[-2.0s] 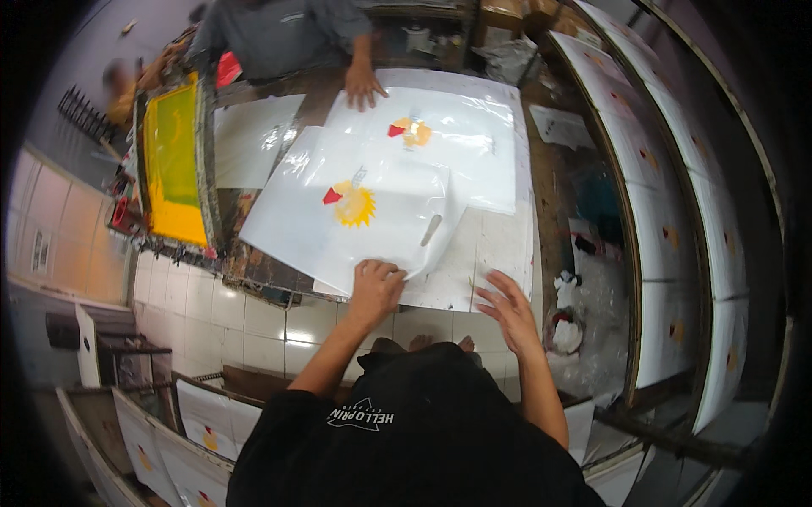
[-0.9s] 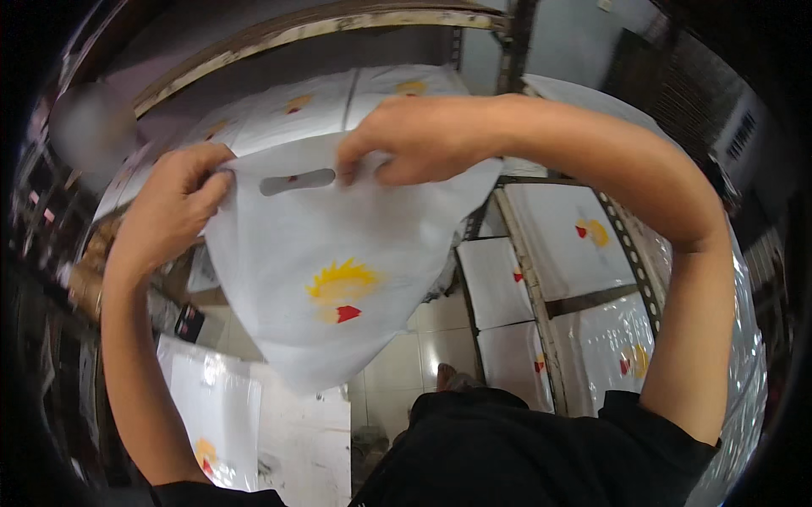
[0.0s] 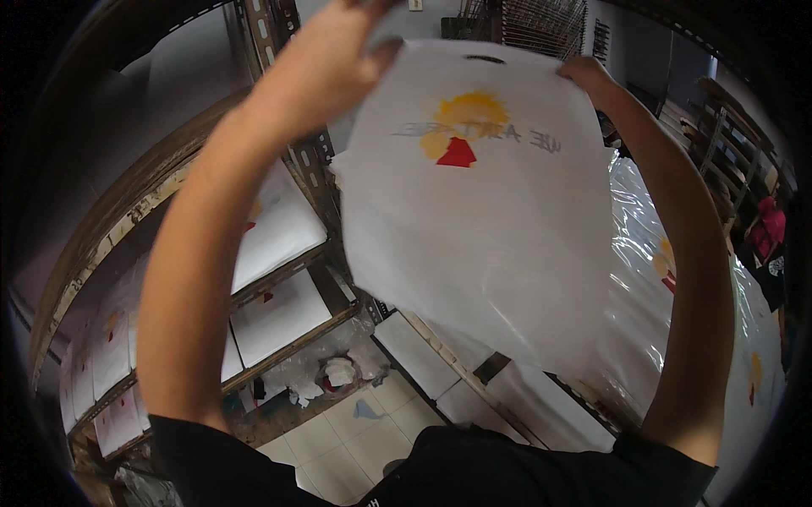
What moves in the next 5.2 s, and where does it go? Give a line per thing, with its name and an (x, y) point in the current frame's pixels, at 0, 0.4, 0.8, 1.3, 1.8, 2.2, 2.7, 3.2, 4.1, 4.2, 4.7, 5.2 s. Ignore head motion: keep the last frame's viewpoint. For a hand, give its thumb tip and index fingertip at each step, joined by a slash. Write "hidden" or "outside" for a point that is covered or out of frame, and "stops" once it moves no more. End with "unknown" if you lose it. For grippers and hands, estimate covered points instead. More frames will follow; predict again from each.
white plastic bag with yellow and red print: (469, 177) (485, 179) (476, 175) (494, 159) stops
left hand: (383, 42)/outside (436, 270)/(427, 209) (441, 271)/(433, 221) (441, 271)/(425, 212) (404, 455)/(380, 431) outside outside outside outside outside outside outside
right hand: (552, 73)/(551, 75) (599, 134)/(599, 135) (598, 135)/(599, 138) (594, 112)/(603, 94) (319, 97)/(246, 99) outside (492, 472)/(484, 468) (451, 485)/(446, 480) outside outside outside outside

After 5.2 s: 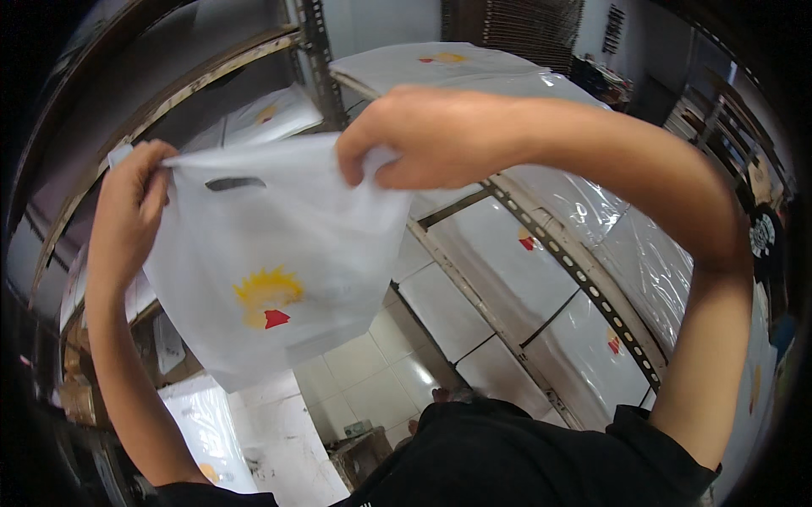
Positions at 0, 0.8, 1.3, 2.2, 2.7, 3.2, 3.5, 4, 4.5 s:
white plastic bag with yellow and red print: (273, 266) (523, 155) (546, 154) (566, 132) stops
white plastic bag with yellow and red print: (215, 466) (215, 466) (215, 466) (215, 466) (215, 466) (215, 466) (215, 466) outside (366, 478)
left hand: (163, 175)/(168, 164) (493, 15)/outside (497, 209)/(493, 164) (442, 301)/(414, 263) (366, 496)/(334, 497) outside outside outside (405, 495)/(395, 488)
right hand: (393, 174)/(363, 171) (638, 80)/(637, 80) (662, 139)/(664, 141) (547, 30)/(541, 5) (249, 422)/(187, 426) (426, 424)/(423, 418) (446, 421)/(442, 415) (423, 463)/(414, 457) (348, 456)/(337, 457)

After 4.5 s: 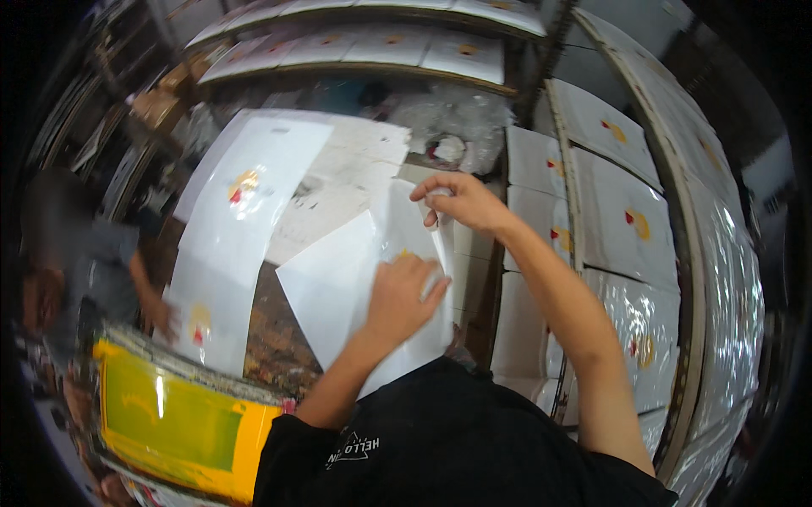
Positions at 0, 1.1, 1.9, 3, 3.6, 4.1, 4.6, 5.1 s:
white plastic bag with yellow and red print: (374, 285) (730, 273) (696, 317) (724, 306) hidden hidden hidden hidden
white plastic bag with yellow and red print: (206, 311) (206, 311) (206, 311) (206, 311) (206, 311) (206, 311) (263, 283) (373, 286)
left hand: (434, 279)/(435, 263) (738, 76)/(730, 69) (676, 312)/(708, 285) (686, 325)/(715, 281) (547, 301)/(549, 265) (338, 315)/(307, 295) (353, 287)/(352, 280) (445, 240)/(451, 197)

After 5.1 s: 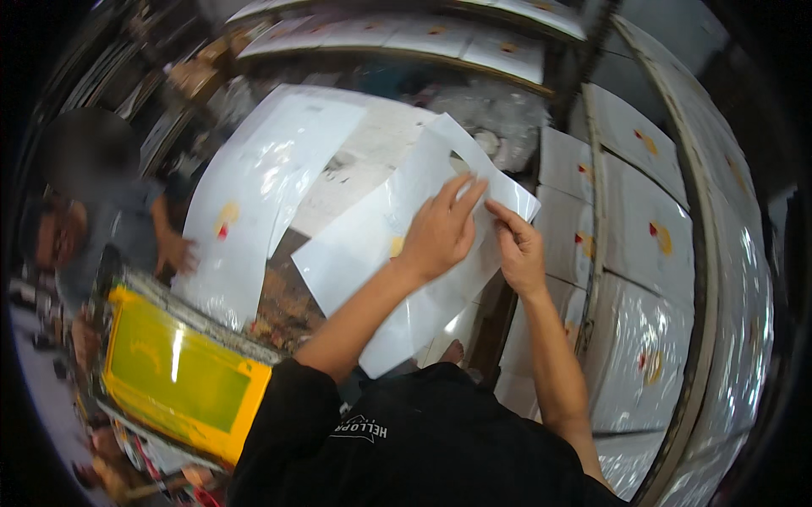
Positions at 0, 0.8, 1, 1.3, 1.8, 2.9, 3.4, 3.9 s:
white plastic bag with yellow and red print: (400, 247) hidden outside (660, 481) outside stops

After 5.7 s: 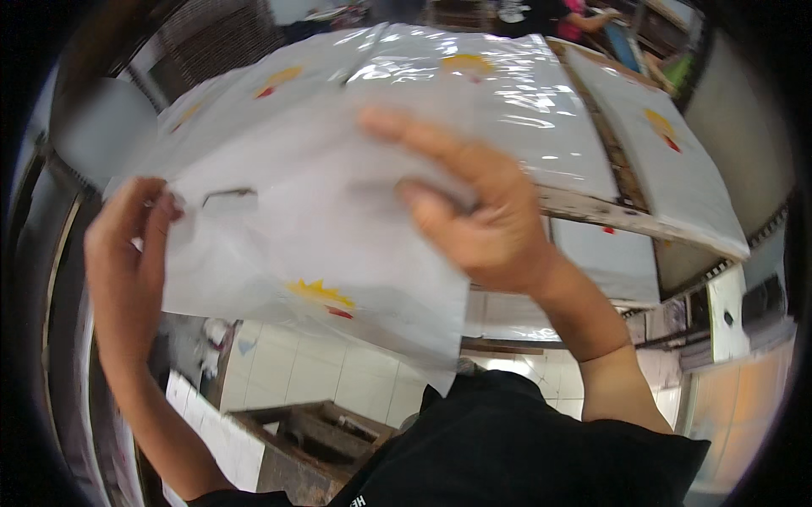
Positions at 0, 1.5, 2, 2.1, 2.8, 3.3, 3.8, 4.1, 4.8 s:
white plastic bag with yellow and red print: (324, 247) (678, 158) stops
white plastic bag with yellow and red print: (200, 487) (200, 487) (200, 487) (200, 487) (200, 487) (200, 487) outside (261, 477) (314, 368)
left hand: (165, 204)/(164, 195) (678, 244)/(655, 188) (685, 238)/(662, 176) (694, 247)/(681, 176) (401, 410)/(377, 408) (339, 430)/(322, 434) (274, 458)/(265, 464) (270, 421)/(264, 420) (236, 338)/(234, 307)
right hand: (416, 189)/(371, 120) (667, 95)/(657, 83) (648, 23)/(641, 7) outside unknown

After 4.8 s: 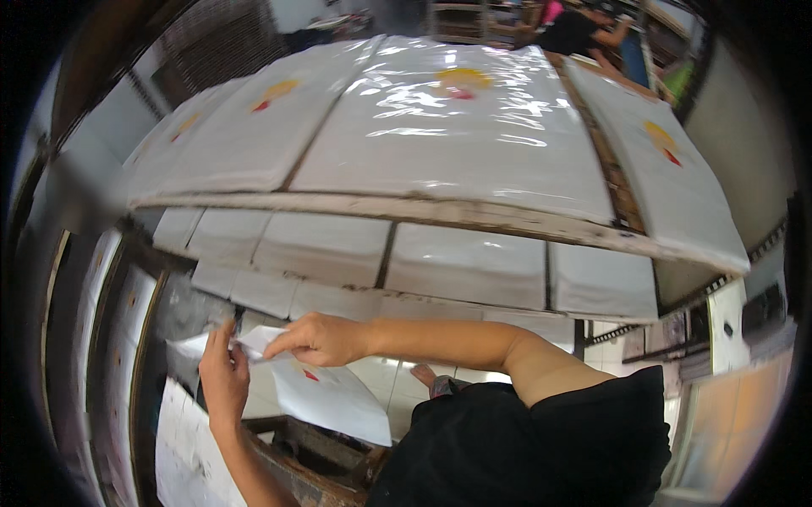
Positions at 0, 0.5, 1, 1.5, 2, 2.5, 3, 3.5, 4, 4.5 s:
white plastic bag with yellow and red print: (311, 380) (485, 310) (570, 267) (600, 247) (598, 246) (601, 239) (601, 239) (601, 239) hidden hidden
left hand: (234, 351)/(231, 321) (389, 287)/(385, 283) (523, 231)/(518, 216) (559, 307)/(547, 288) (564, 312)/(553, 293) (565, 327)/(556, 309) (491, 432)/(482, 435) (450, 446)/(447, 446) (417, 426)/(411, 424) (349, 441)/(341, 441)
right hand: (301, 355)/(270, 355) (487, 294)/(473, 282) (614, 198)/(607, 192) (625, 171)/(618, 164) (629, 178)/(624, 171) (608, 174)/(606, 166) (474, 322)/(456, 316) (421, 390)/(401, 383) (391, 385)/(376, 378) (313, 387)/(302, 386)

